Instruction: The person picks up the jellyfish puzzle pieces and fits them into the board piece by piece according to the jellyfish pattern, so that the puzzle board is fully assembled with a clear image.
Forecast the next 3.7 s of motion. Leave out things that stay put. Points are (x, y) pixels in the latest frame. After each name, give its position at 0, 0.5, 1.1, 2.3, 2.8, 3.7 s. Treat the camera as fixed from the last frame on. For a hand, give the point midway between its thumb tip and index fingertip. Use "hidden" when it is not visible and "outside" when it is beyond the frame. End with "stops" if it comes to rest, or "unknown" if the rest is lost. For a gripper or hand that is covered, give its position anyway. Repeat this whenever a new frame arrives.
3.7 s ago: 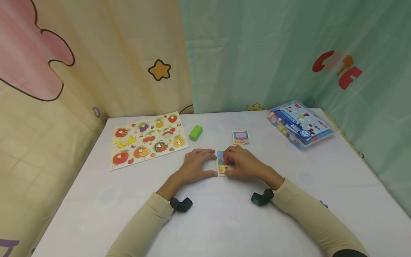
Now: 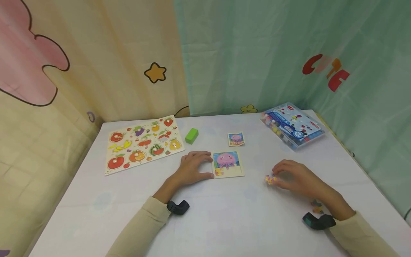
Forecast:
yellow and pink tentacle puzzle piece: (271, 180) (230, 170) stops
right hand: (274, 181) (232, 170) (229, 171) (229, 172) (234, 172) (314, 210)

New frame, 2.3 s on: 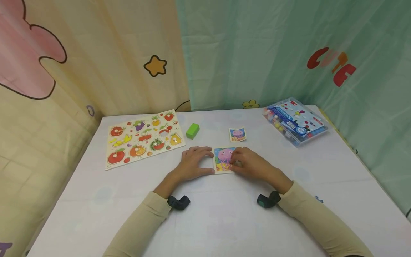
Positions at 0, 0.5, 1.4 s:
right hand: (230, 169) (235, 168) (316, 208)

